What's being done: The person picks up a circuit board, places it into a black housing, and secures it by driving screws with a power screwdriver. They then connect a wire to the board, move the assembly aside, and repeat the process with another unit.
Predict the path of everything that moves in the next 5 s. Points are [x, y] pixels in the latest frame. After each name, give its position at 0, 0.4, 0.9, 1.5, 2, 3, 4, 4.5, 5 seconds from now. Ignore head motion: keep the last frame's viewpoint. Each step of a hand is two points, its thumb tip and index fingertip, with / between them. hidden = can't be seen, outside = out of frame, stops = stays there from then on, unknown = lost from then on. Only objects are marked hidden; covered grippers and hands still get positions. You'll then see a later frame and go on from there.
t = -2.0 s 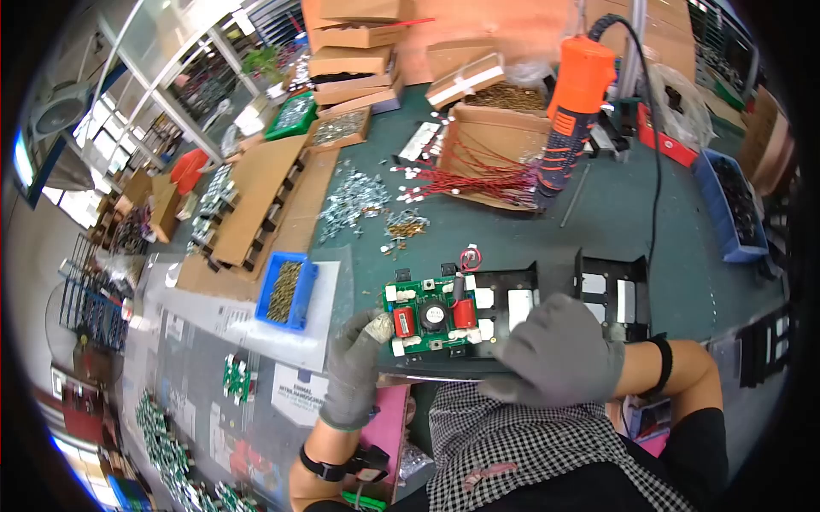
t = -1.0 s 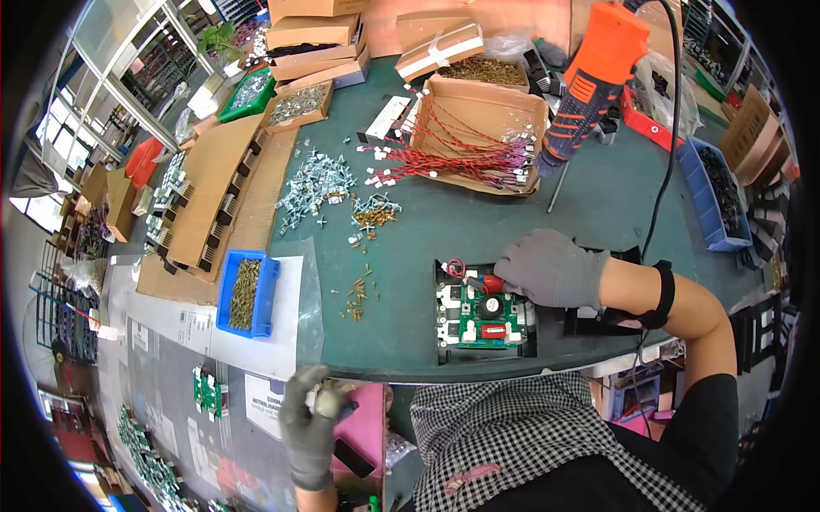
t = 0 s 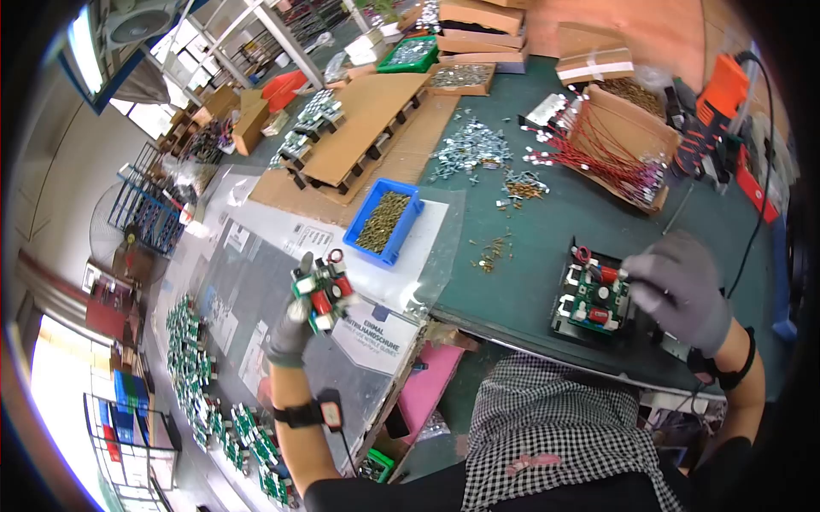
green circuit board with red capacitors: [322, 292] [564, 336] [687, 363] [696, 311] [688, 312] [681, 308] stops
left hand: [308, 301]/[312, 254] [531, 299]/[540, 269] [684, 391]/[700, 370] [658, 321]/[645, 285] [598, 288]/[566, 248] [566, 306]/[554, 275] [593, 238]/[586, 219] [677, 306]/[671, 285] [676, 310]/[669, 287]
right hand: [637, 294]/[632, 268] [611, 336]/[622, 305] [691, 388]/[701, 376] [711, 307]/[714, 301] [704, 311]/[708, 303] [706, 194]/[733, 133] unknown

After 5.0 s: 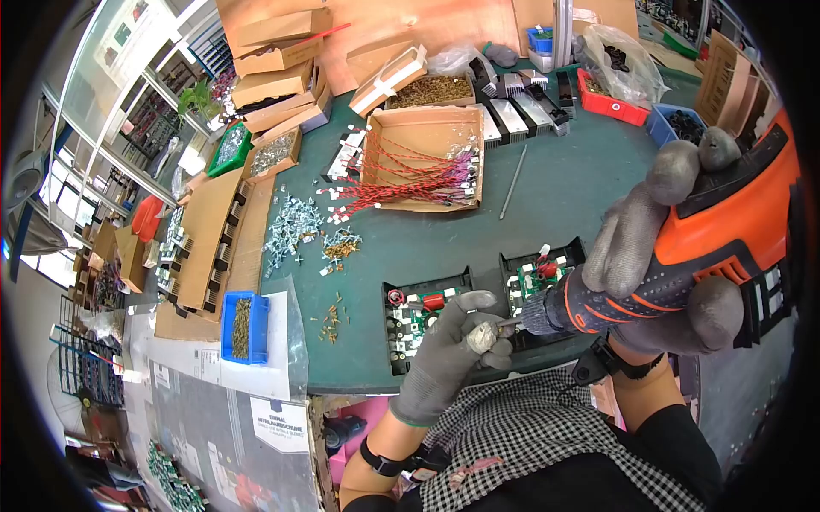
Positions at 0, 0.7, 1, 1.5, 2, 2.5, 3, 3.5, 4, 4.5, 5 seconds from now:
orange power screwdriver: [698, 233] [677, 226] [669, 225] [713, 200] [663, 171] [650, 165] [648, 173] [674, 186] [665, 187] [680, 197] [671, 214]
small brass screw: [497, 326] [469, 327] [461, 324] hidden hidden hidden hidden hidden hidden hidden hidden
small brass screw: hidden hidden hidden hidden hidden hidden hidden hidden hidden [403, 287] [473, 306]
left hand: [491, 327]/[488, 296] [454, 330]/[459, 299] [391, 297]/[382, 277] [350, 277]/[337, 286] [351, 408]/[347, 396] [551, 326]/[546, 314] [551, 324]/[547, 312] [340, 262]/[336, 257] [345, 277]/[340, 272] [386, 284]/[402, 274] [461, 301]/[470, 280]
right hand: [702, 329]/[698, 114] [691, 331]/[677, 108] [665, 286]/[641, 117] [709, 234]/[682, 124] [632, 196]/[634, 135] [617, 195]/[625, 137] [610, 200]/[614, 140] [637, 227]/[638, 129] [622, 242]/[618, 138] [685, 251]/[640, 82] [670, 300]/[652, 95]

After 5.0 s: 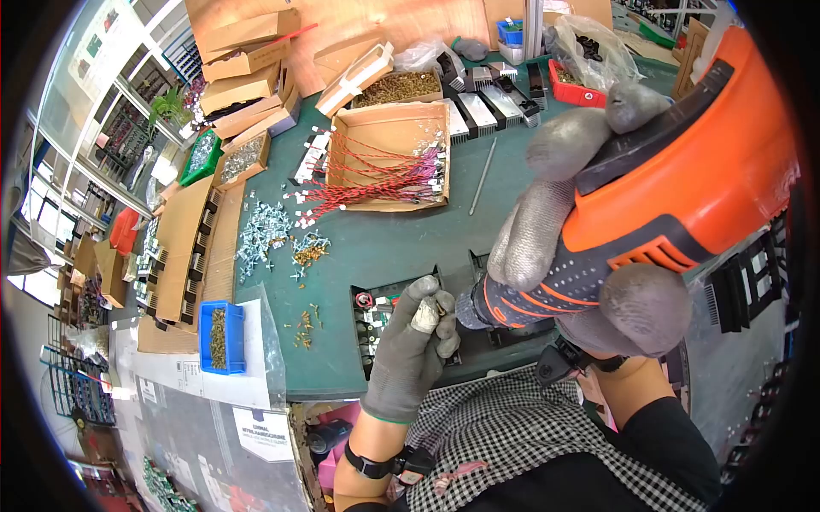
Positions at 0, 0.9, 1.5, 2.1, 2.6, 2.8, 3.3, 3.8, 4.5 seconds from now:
orange power screwdriver: [647, 205] [653, 187] [607, 149] [557, 152] [562, 155] [563, 153] hidden hidden [602, 155]
left hand: [427, 304]/[436, 281] [436, 313]/[448, 296] [414, 299]/[411, 285] [468, 329]/[447, 318] [453, 325]/[433, 314] [445, 322]/[426, 310] [467, 310]/[456, 296] [478, 308]/[478, 290] [462, 305]/[455, 292]
right hand: [648, 307]/[617, 66] [581, 261]/[581, 90] [520, 213]/[532, 117] [494, 210]/[506, 136] stops

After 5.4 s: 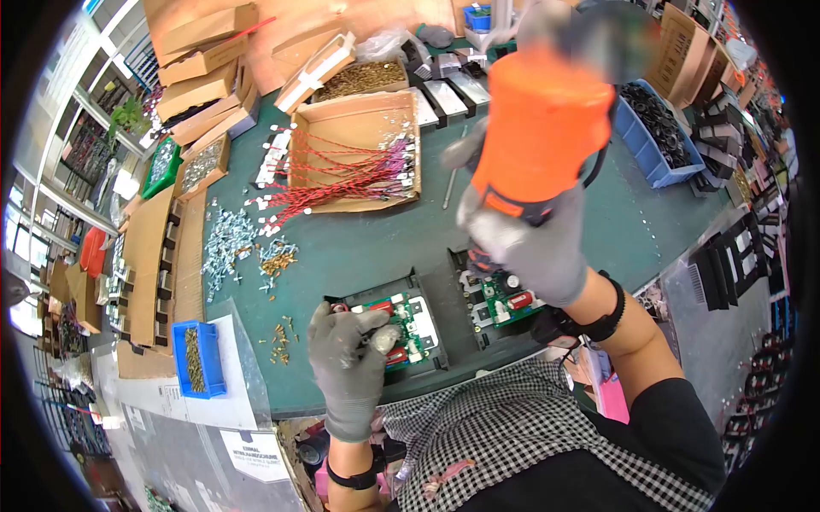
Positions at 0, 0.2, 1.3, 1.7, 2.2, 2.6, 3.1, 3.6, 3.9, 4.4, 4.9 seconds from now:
orange power screwdriver: [536, 147] [604, 175] [471, 175] [442, 183] [425, 182] [426, 182] [414, 178] [382, 181] [396, 184] [434, 148] [416, 226]
left hand: [395, 329]/[377, 320] [410, 338]/[391, 316] [412, 373]/[374, 306] [403, 368]/[376, 303] [401, 366]/[377, 306] [399, 367]/[376, 304] [406, 367]/[375, 311] [402, 364]/[376, 301] [404, 364]/[381, 302] [274, 300]/[269, 292] [343, 340]/[325, 316]
right hand: [474, 210]/[475, 133] [512, 245]/[521, 95] [395, 251]/[388, 163] [378, 263]/[370, 176] [361, 266]/[367, 186] [364, 261]/[357, 183] [355, 269]/[358, 189] [352, 260]/[349, 183] [351, 274]/[359, 203] [353, 230]/[366, 107] [333, 311]/[311, 155]

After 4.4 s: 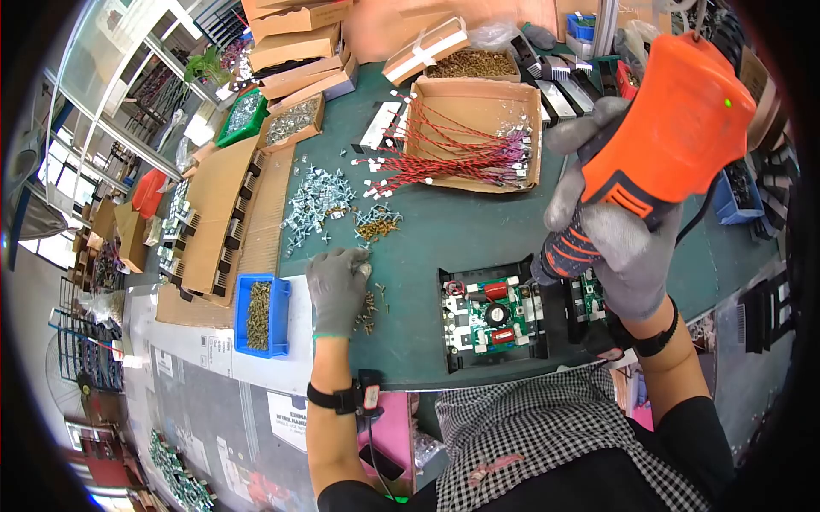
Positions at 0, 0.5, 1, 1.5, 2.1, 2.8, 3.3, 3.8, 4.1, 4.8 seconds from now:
orange power screwdriver: [653, 154] [681, 206] [667, 216] [628, 190] [459, 169] [646, 172] [757, 241] [785, 239] hidden [752, 224]
left hand: [368, 265]/[365, 256] [466, 313]/[457, 286] [464, 318]/[449, 290] [467, 323]/[444, 297] [479, 351]/[475, 335] [372, 241]/[369, 235] [539, 313]/[543, 287] [597, 323]/[613, 297] [615, 327]/[629, 307] [605, 323]/[605, 303]
right hand: [579, 200]/[589, 100] [595, 264]/[582, 127] [564, 276]/[552, 150] [507, 266]/[491, 182] [417, 255]/[424, 185] [553, 245]/[564, 128] [756, 309]/[754, 146] [773, 300]/[777, 181] [772, 298]/[786, 208] [714, 241]/[729, 191]

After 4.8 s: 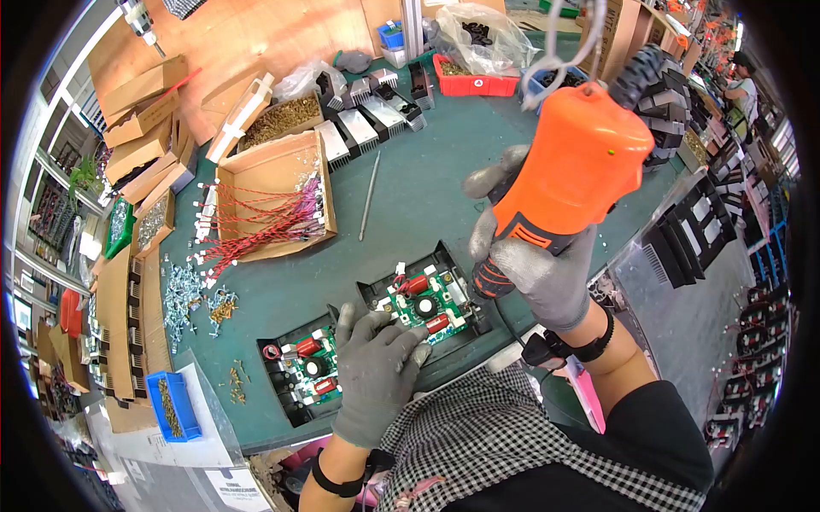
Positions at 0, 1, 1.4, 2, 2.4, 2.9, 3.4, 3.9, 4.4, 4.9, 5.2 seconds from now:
orange power screwdriver: [564, 186] [560, 205] [523, 193] [485, 234] [292, 309] [226, 321] [292, 295] [298, 257] [418, 168] [525, 151] [554, 189]
left hand: [428, 349]/[422, 330] [426, 347]/[421, 331] [425, 346]/[420, 330] [227, 373]/[223, 366] [238, 359]/[229, 354] [298, 378]/[281, 353] [286, 373]/[273, 346] [296, 374]/[277, 361] [247, 267]/[245, 255] [259, 183]/[261, 185] [245, 197]/[247, 197]
right hand: [487, 240]/[503, 160] [473, 270]/[480, 177] [452, 262]/[450, 181] [468, 284]/[447, 146] [250, 402]/[283, 191] [258, 442]/[214, 140] [225, 372]/[245, 163] [219, 357]/[234, 190] [317, 271]/[350, 113] [410, 250]/[435, 107] [407, 289]/[428, 141]

